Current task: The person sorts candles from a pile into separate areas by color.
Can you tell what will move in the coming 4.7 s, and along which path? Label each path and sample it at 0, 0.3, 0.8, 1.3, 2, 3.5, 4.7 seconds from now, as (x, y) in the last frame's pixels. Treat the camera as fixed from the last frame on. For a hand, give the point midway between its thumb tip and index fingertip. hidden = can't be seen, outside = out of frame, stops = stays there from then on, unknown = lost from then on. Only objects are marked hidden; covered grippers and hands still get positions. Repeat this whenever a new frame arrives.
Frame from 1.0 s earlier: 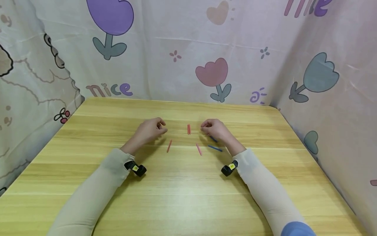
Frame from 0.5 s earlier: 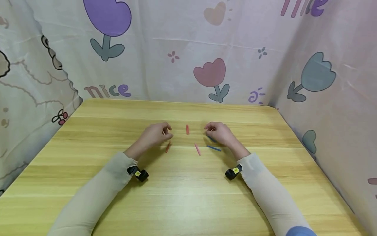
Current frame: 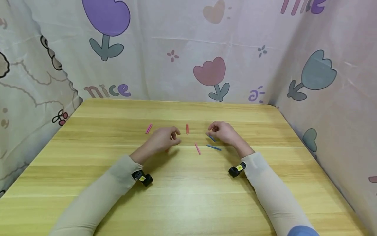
pink candle: (198, 149) (198, 149) (198, 149) (198, 149) (198, 150) (185, 148) (188, 148)
left hand: (176, 139) (181, 141) (189, 145) (196, 148) (194, 152) (181, 150) (183, 151)

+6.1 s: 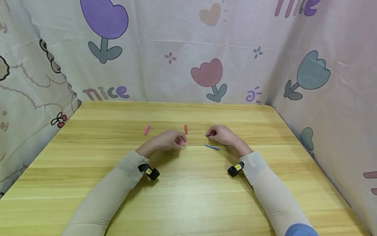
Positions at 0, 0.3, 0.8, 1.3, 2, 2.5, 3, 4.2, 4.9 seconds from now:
pink candle: (183, 144) (181, 140) (175, 134) (167, 127) (157, 122) (150, 120) (141, 122) (146, 129) (147, 129)
left hand: (180, 147) (177, 143) (170, 135) (163, 128) (154, 123) (146, 119) (137, 120) (140, 128) (143, 127)

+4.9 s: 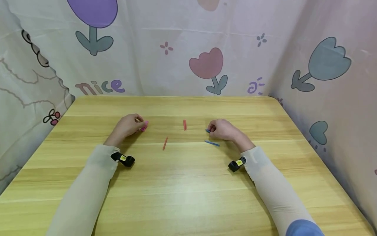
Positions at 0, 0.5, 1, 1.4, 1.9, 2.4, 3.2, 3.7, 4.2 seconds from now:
left hand: (140, 124) (140, 125) (140, 126) (140, 126) (140, 126) (140, 125) (153, 129) (160, 141) (159, 143)
right hand: (206, 133) (205, 133) (207, 128) stops

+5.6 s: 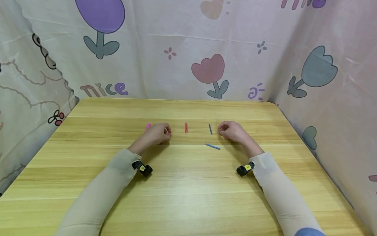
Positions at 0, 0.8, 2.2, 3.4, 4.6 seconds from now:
red candle: (170, 135) (174, 132) (183, 129) stops
left hand: (165, 137) (170, 132) (178, 127) (181, 127) (183, 129)

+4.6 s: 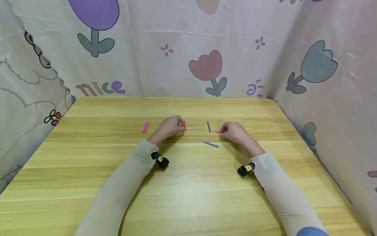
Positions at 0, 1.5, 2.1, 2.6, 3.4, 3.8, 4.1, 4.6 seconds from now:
pink candle: (219, 132) (190, 129) (170, 131) (159, 129) (151, 128) stops
left hand: (181, 128) (155, 129) (143, 126) stops
right hand: (218, 135) (185, 130) (164, 129) (154, 129) (146, 128) stops

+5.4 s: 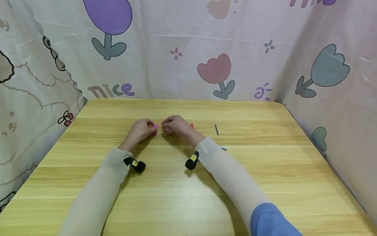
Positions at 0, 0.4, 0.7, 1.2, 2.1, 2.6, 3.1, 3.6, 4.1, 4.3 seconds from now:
blue candle: (224, 149) (224, 149) (224, 149) (224, 149) (224, 149) (220, 146) (220, 145) (222, 141) (225, 133) (226, 133)
right hand: (157, 126) (163, 127) (172, 129) (191, 132) (210, 146) (215, 148) (216, 148) (217, 143) (220, 133) (220, 132)

